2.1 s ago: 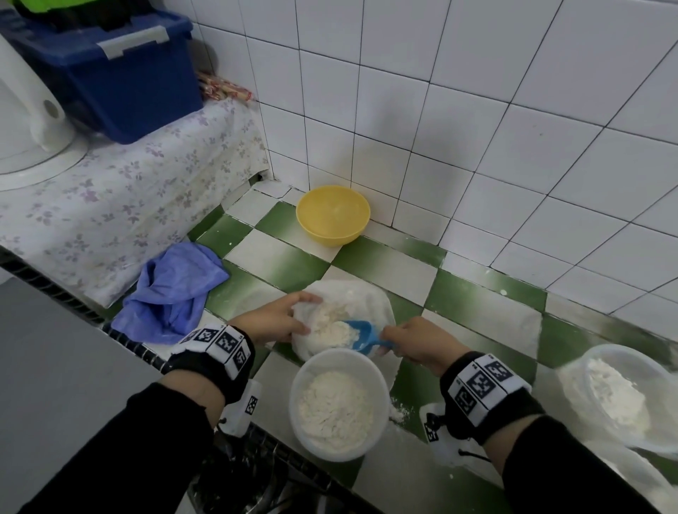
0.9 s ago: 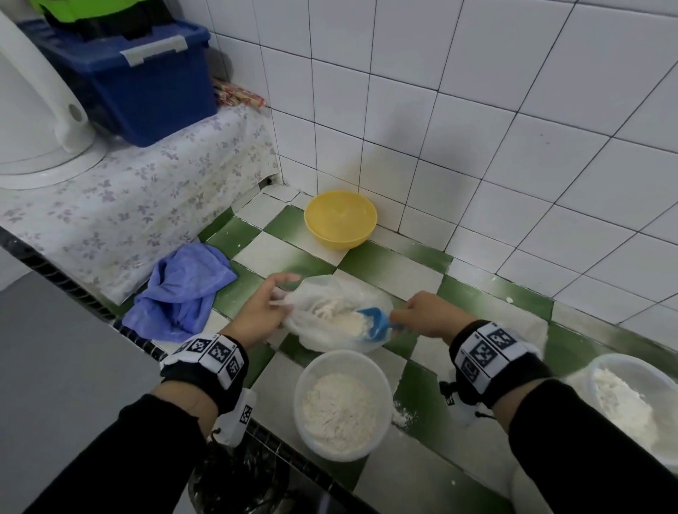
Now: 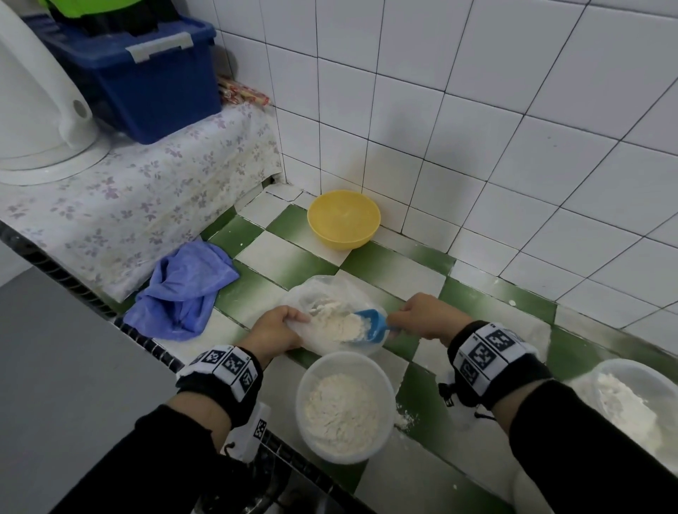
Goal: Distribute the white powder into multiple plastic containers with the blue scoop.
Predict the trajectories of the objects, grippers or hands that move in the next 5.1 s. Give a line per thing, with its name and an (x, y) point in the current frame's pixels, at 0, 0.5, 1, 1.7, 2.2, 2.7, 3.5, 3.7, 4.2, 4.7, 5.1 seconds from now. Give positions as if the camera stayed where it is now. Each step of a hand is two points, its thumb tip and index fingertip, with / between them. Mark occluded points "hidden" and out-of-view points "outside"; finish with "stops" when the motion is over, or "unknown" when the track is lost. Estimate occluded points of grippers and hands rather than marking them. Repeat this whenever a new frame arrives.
blue plastic scoop: (371, 325) (358, 338) (374, 339) (387, 356) (366, 411) (384, 329) (370, 331) (364, 332) (360, 333) (355, 317) (367, 332)
plastic bag of white powder: (333, 314) (340, 315) (330, 323) (333, 317) (341, 328) (327, 320) (333, 319) (332, 316) (332, 314) (330, 324) (336, 323)
left hand: (298, 345)/(307, 327) (309, 349)/(324, 321) (293, 346)/(296, 325) (298, 359)/(313, 331) (299, 355)/(309, 336) (318, 341)/(305, 328) (316, 337)/(311, 313) (315, 336)/(313, 310) (313, 337)/(314, 310) (299, 337)/(312, 313) (305, 330)/(311, 321)
right hand: (386, 323)/(393, 340) (371, 343)/(369, 365) (393, 343)/(389, 361) (420, 347)/(412, 375) (398, 417)/(400, 402) (420, 334)/(419, 358) (394, 328)/(403, 344) (388, 332)/(391, 351) (380, 332)/(377, 352) (372, 312)/(377, 329) (388, 332)/(394, 347)

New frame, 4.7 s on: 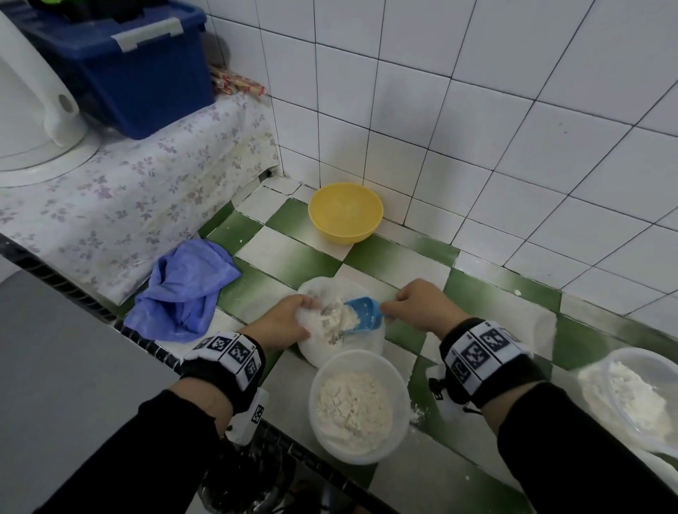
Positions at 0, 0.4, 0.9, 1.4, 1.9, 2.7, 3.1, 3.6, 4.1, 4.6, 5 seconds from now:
blue plastic scoop: (364, 314) (377, 328) (368, 333) (366, 327) (362, 330) (375, 329) (379, 329) (398, 374) (386, 374) (387, 289) (362, 226)
left hand: (306, 335)/(318, 310) (312, 327)/(318, 318) (319, 325)/(326, 309) (304, 324)/(313, 303) (307, 333)/(317, 311) (325, 329)/(313, 312) (319, 335)/(315, 314) (298, 348)/(300, 336) (298, 363)/(298, 349) (294, 334)/(294, 320) (300, 294)/(300, 280)
right hand: (381, 308)/(387, 326) (398, 328)/(405, 343) (387, 331)/(385, 353) (389, 324)/(388, 343) (384, 331)/(381, 349) (392, 337)/(391, 358) (402, 339)/(396, 358) (439, 383)/(435, 405) (427, 410)/(433, 405) (429, 304)/(418, 336) (384, 234)/(373, 249)

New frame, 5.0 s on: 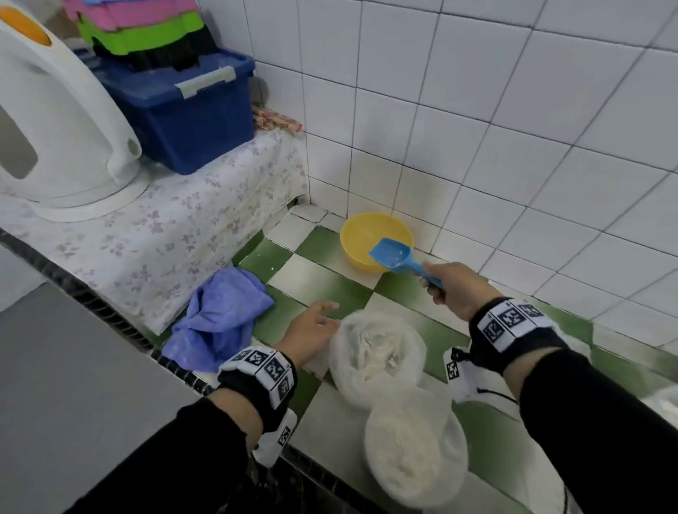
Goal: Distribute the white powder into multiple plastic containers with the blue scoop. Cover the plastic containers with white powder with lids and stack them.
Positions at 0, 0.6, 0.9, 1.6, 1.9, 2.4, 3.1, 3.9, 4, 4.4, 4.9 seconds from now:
blue plastic scoop: (395, 256) (381, 250) (386, 256) stops
clear plastic container of powder: (414, 447) (414, 447) (414, 447) outside outside outside outside outside outside outside outside
left hand: (340, 325)/(338, 310) (346, 316)/(344, 307) (340, 319)/(340, 313) (465, 466)/(469, 462) outside outside outside outside outside outside outside
right hand: (422, 267)/(413, 281) (398, 258)/(404, 254) (432, 310)/(431, 301) outside/(521, 483) outside outside outside outside outside outside outside

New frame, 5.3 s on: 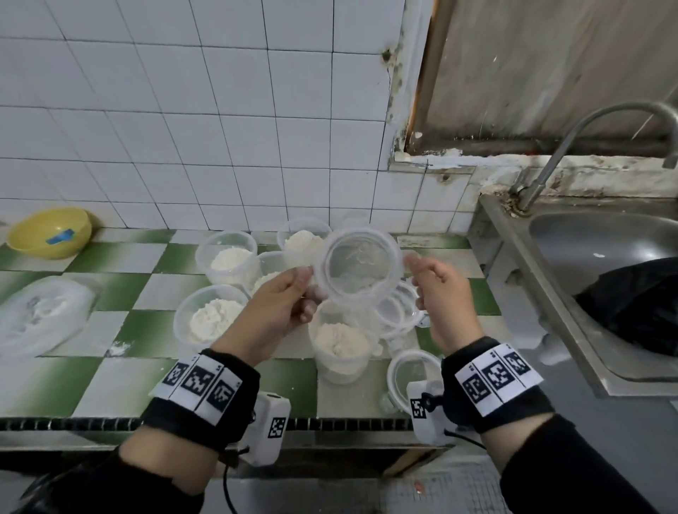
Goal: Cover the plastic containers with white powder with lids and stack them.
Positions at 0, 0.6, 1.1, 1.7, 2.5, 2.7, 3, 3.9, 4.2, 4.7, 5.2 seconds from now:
clear plastic container of powder: (343, 343) (343, 343) (345, 343) (338, 346) (320, 337) (323, 335) (320, 308) (157, 206) (172, 218) (180, 223) (180, 223)
clear round plastic lid: (359, 266) (343, 320) (346, 328) (340, 336) (320, 323) (322, 321) (317, 282) (155, 186) (169, 202) (173, 206) (173, 206)
left hand: (308, 271)/(324, 279) (314, 311)/(305, 308) (317, 320)/(299, 320) (311, 312)/(312, 310) (286, 324)/(281, 326) (289, 322)/(289, 332) (275, 286)/(283, 301) (107, 180)/(118, 181) (125, 197)/(137, 196) (130, 209)/(127, 207) (207, 270)/(208, 293)
right hand: (413, 258)/(406, 269) (379, 314)/(383, 309) (376, 320)/(383, 326) (361, 345)/(364, 307) (344, 332)/(344, 316) (347, 327)/(342, 320) (346, 282)/(343, 290) (162, 193)/(172, 200) (166, 213)/(173, 217) (165, 207)/(188, 206) (288, 233)/(287, 236)

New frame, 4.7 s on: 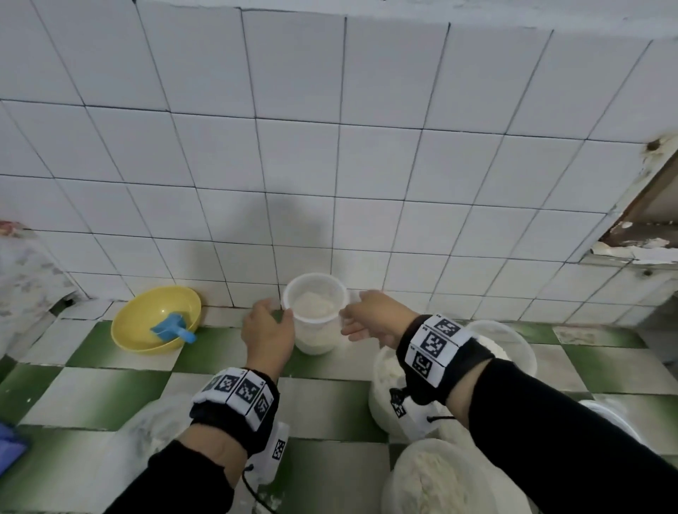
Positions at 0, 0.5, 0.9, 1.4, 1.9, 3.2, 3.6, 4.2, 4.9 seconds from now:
clear plastic container of powder: (436, 482) (436, 482) outside outside outside outside outside outside outside
left hand: (287, 313)/(275, 305) (422, 419)/(409, 444) (495, 510)/outside outside (630, 513)/(615, 509) (657, 485)/(645, 489) outside outside (593, 488)/(575, 485)
right hand: (341, 317)/(351, 307) (536, 376)/(526, 376) (634, 500)/(605, 479) outside outside outside outside outside outside/(625, 493)

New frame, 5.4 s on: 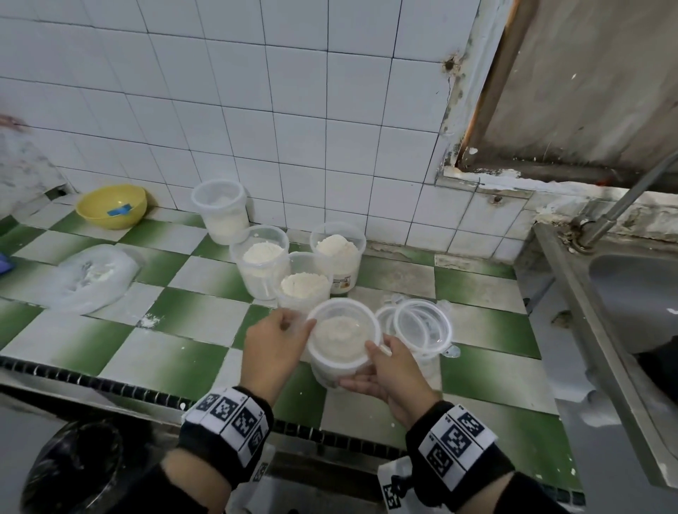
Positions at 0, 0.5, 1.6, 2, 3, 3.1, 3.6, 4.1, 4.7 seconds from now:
clear plastic container of powder: (342, 346) (337, 341) (187, 154) (196, 153) (208, 164) stops
clear plastic container of powder: (303, 284) (303, 284) (303, 284) (303, 284) (303, 284) (299, 289) (328, 327) (349, 346) (349, 346)
clear round plastic lid: (343, 332) (337, 328) (182, 133) (191, 133) (201, 140) stops
left hand: (310, 319)/(299, 317) (306, 327)/(310, 335) (145, 137)/(156, 136) (158, 130)/(167, 132) (236, 250)/(243, 259) (254, 267)/(262, 268) (288, 314)/(289, 307) (318, 322)/(323, 349) (320, 320)/(323, 345)
right hand: (364, 347)/(366, 336) (364, 335)/(363, 335) (189, 140)/(207, 141) (192, 138)/(220, 140) (320, 241)/(319, 248) (325, 262)/(327, 267) (358, 319)/(353, 299) (436, 330)/(451, 328) (448, 335)/(446, 337)

